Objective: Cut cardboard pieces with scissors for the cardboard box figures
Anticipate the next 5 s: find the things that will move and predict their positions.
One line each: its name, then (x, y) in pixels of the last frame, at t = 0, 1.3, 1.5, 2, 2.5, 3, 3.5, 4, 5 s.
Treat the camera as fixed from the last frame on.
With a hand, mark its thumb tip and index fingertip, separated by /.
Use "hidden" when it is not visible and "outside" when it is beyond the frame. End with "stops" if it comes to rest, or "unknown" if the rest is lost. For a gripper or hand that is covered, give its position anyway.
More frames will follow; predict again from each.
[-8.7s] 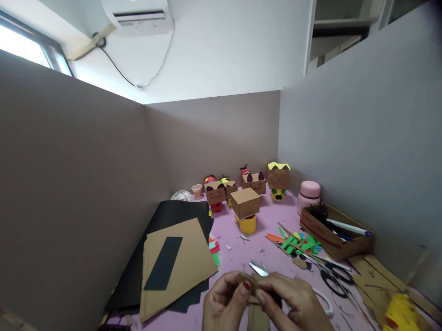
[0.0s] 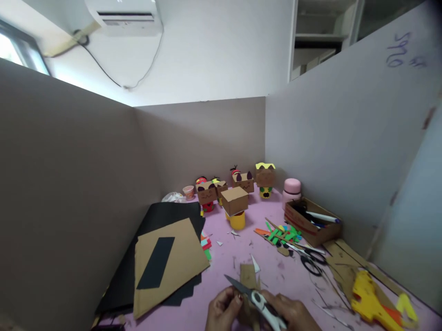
white-handled scissors: (258, 301) (276, 276) stops
small cardboard ear cutout: (245, 308) (248, 316) (250, 315) (248, 309) (250, 312) outside outside (243, 318) outside
left hand: (243, 297)/(245, 298) (244, 308)/(250, 301) (247, 308)/(252, 307) (244, 298)/(247, 300) (248, 314)/(244, 319) outside outside/(262, 328) (242, 322)/(241, 312) outside/(250, 320)
right hand: (268, 325)/(254, 298) (249, 319)/outside (249, 318)/outside (251, 313)/outside (252, 310)/(262, 328) outside (250, 326)/outside (250, 321)/outside outside

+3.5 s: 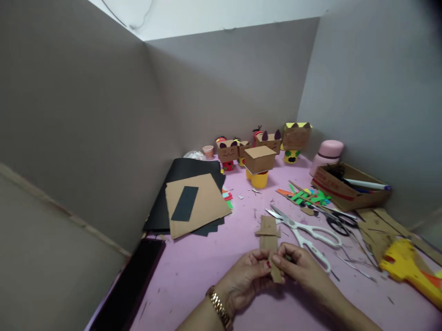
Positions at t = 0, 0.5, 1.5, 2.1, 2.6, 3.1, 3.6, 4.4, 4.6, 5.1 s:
small cardboard ear cutout: (276, 269) (263, 249) (269, 261) (264, 251) (262, 250) (259, 247) (255, 247) (239, 235) (230, 225) (234, 229)
small cardboard ear cutout: hidden hidden hidden (277, 246) (275, 246) (272, 245) (269, 244) (253, 234) (243, 224) (243, 230)
left hand: (275, 265)/(279, 258) (264, 251)/(261, 245) (266, 260)/(271, 252) (269, 254)/(268, 244) (266, 251)/(265, 242) (265, 251)/(261, 240) (267, 251)/(259, 240) (247, 237)/(240, 227) (237, 229)/(233, 218) (236, 231)/(239, 233)
right hand: (270, 256)/(280, 265) (270, 252)/(268, 270) (270, 269)/(273, 284) (276, 248)/(278, 255) (273, 246)/(276, 253) (271, 246)/(274, 252) (267, 248)/(271, 251) (262, 244)/(261, 245) (251, 236)/(250, 228) (239, 227)/(242, 234)

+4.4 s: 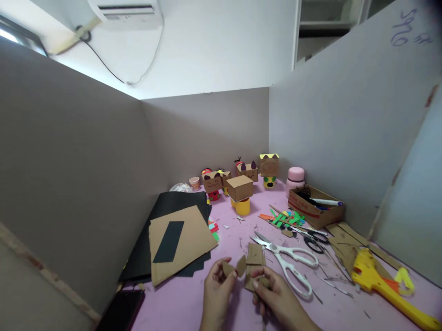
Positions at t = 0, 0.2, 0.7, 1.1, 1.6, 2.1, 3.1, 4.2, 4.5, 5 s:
small cardboard ear cutout: (228, 269) (219, 259) (222, 264) (223, 265) (222, 263) (222, 262) (223, 260) (235, 191) (237, 178) (237, 179)
small cardboard ear cutout: (241, 266) (232, 256) (232, 264) (233, 262) (232, 259) (232, 258) (231, 258) (242, 177) stops
left hand: (236, 270)/(229, 260) (226, 262)/(221, 251) (225, 265)/(228, 268) (224, 269)/(228, 262) (224, 269)/(228, 259) (226, 271)/(229, 265) (226, 267)/(229, 265) unknown
right hand: (250, 276)/(251, 278) (239, 268)/(239, 260) (228, 260)/(232, 269) (229, 258)/(233, 267) (228, 258)/(232, 265) (228, 258)/(233, 265) (228, 255)/(231, 263) (239, 176)/(240, 178) stops

